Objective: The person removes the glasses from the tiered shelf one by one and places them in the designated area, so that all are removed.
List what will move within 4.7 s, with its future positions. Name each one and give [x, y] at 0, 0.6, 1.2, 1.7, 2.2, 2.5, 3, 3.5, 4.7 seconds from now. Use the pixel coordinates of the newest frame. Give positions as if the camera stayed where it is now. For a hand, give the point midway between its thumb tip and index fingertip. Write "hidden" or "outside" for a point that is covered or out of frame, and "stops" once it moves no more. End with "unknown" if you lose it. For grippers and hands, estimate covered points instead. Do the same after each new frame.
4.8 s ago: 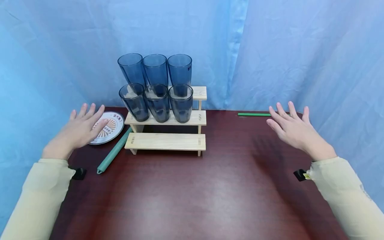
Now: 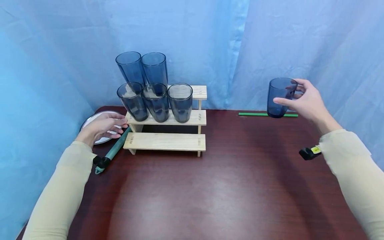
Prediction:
blue translucent glass: [281, 97] [293, 114] [292, 117] stops
right hand: [286, 88] [299, 109] [299, 112] [299, 113] [298, 114] [297, 114] [299, 114] [301, 112] [214, 73]

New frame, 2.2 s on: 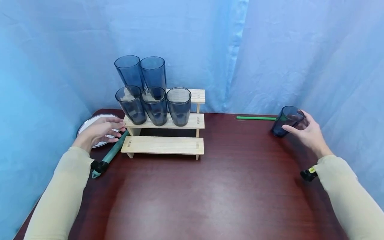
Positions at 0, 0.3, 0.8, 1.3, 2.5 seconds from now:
right hand: [294, 117] [294, 118] [295, 117] [297, 116] [212, 77]

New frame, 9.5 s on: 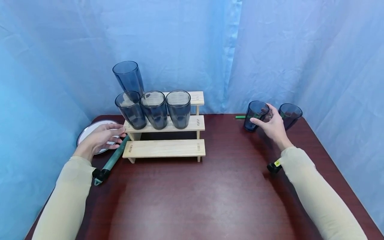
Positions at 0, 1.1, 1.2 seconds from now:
right hand: [262, 111] [235, 83] [226, 80]

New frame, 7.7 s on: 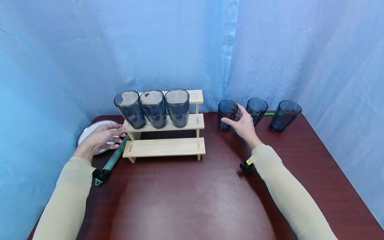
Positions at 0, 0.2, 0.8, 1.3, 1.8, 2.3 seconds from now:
right hand: [232, 111] [231, 110] [231, 111] [231, 110] [233, 109] [220, 104]

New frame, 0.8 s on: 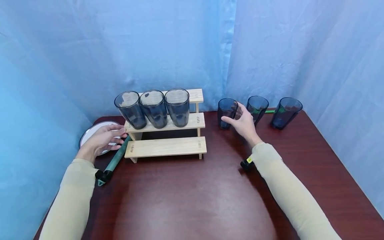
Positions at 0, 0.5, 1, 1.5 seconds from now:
right hand: [232, 109] [232, 109] [233, 108] [220, 103]

